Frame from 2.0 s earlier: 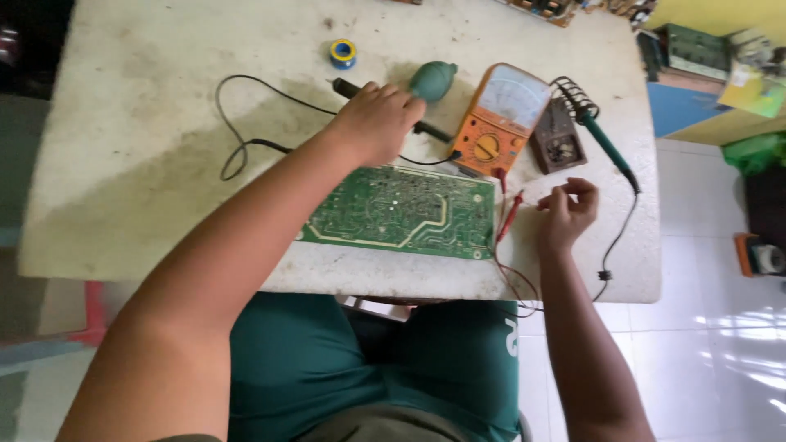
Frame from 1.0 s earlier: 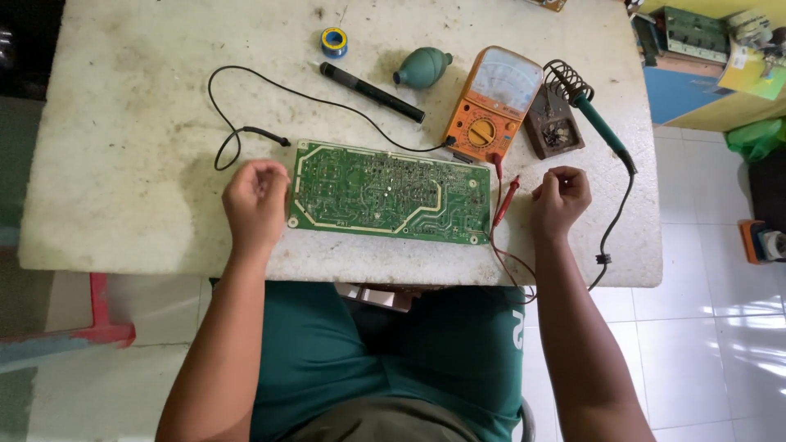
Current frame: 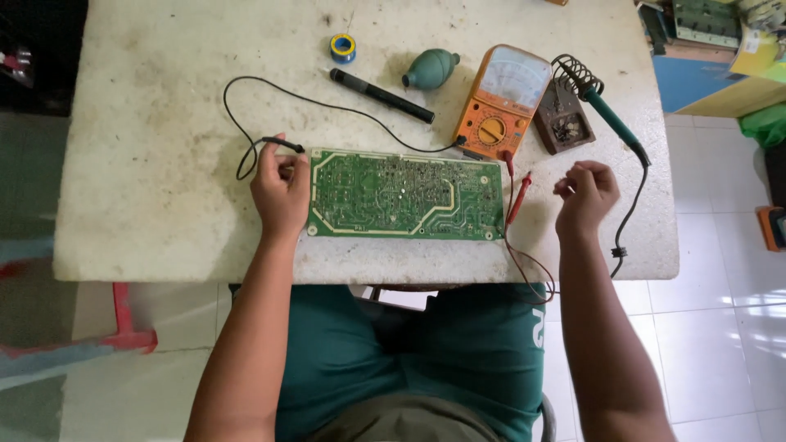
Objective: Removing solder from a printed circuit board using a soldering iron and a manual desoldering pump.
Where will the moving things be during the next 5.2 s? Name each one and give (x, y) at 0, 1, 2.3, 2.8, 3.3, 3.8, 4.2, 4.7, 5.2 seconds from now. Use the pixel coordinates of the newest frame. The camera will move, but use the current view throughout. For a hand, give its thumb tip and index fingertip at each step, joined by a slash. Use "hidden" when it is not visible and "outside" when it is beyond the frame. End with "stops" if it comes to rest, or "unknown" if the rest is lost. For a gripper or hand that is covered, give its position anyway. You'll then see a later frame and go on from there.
black multimeter probe: (282, 142) (280, 143) (281, 148) (283, 147) (284, 147) (282, 147) (283, 147) (273, 154) (278, 182)
red multimeter probe: (519, 198) (519, 198) (556, 190) (583, 175) (583, 154) (579, 151) (577, 150) (574, 199) (568, 198)
left hand: (301, 159)/(283, 138) (288, 159)/(274, 134) (299, 164)/(291, 145) (301, 162)/(292, 143) (301, 161)/(293, 143) (302, 161)/(294, 145) (305, 164)/(295, 144) (284, 150)/(287, 145) (301, 171)/(292, 166)
right hand: (575, 169)/(576, 167) (543, 239)/(547, 229) (544, 235)/(576, 221) (582, 184)/(614, 195) (569, 162)/(629, 166) (572, 155)/(599, 171) (580, 152)/(591, 168) (571, 190)/(574, 187) (574, 193)/(571, 190)

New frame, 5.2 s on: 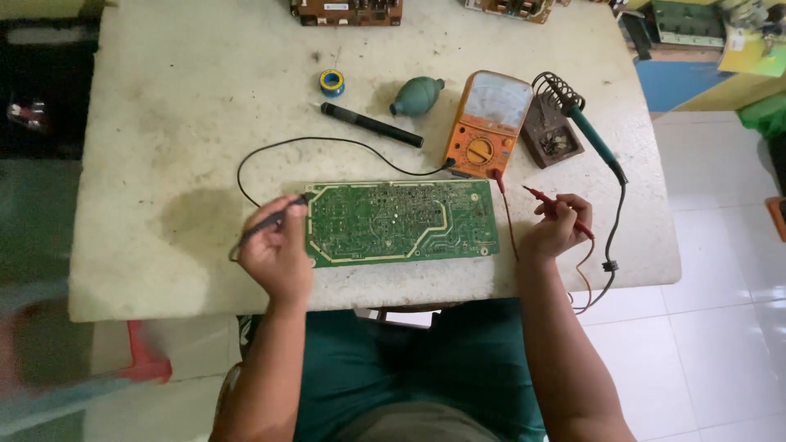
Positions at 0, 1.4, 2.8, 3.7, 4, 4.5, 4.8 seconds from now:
black multimeter probe: (273, 219) (330, 259) (327, 259) (329, 258) (330, 257) (340, 262) (337, 263)
red multimeter probe: (559, 210) (434, 236) stops
left hand: (294, 207)/(285, 203) (346, 250)/(341, 249) (346, 248)/(343, 248) (348, 245)/(346, 245) (348, 245)/(347, 245) (362, 244)/(358, 240) (355, 246)/(353, 243)
right hand: (563, 205)/(560, 202) (411, 241)/(421, 237) stops

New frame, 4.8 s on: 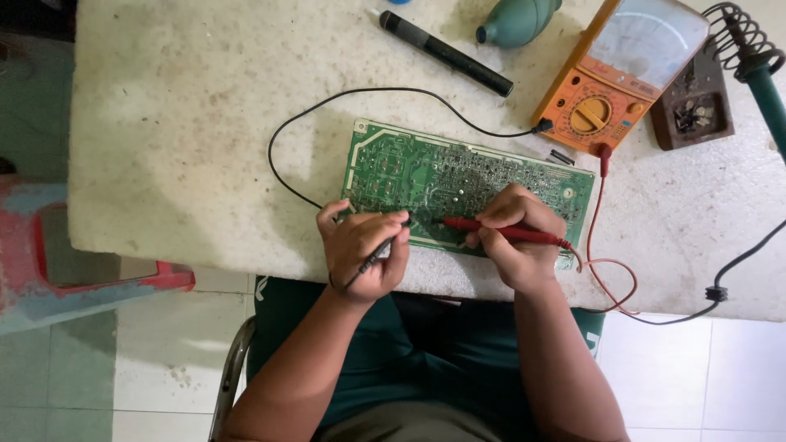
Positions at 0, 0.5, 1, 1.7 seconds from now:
black multimeter probe: (378, 250) (381, 243) (380, 238) (377, 234)
red multimeter probe: (504, 231) (503, 231) (504, 231) (528, 237)
right hand: (480, 225)/(490, 227) (481, 224)/(489, 226) (480, 225)/(488, 227) (513, 222)/(521, 234)

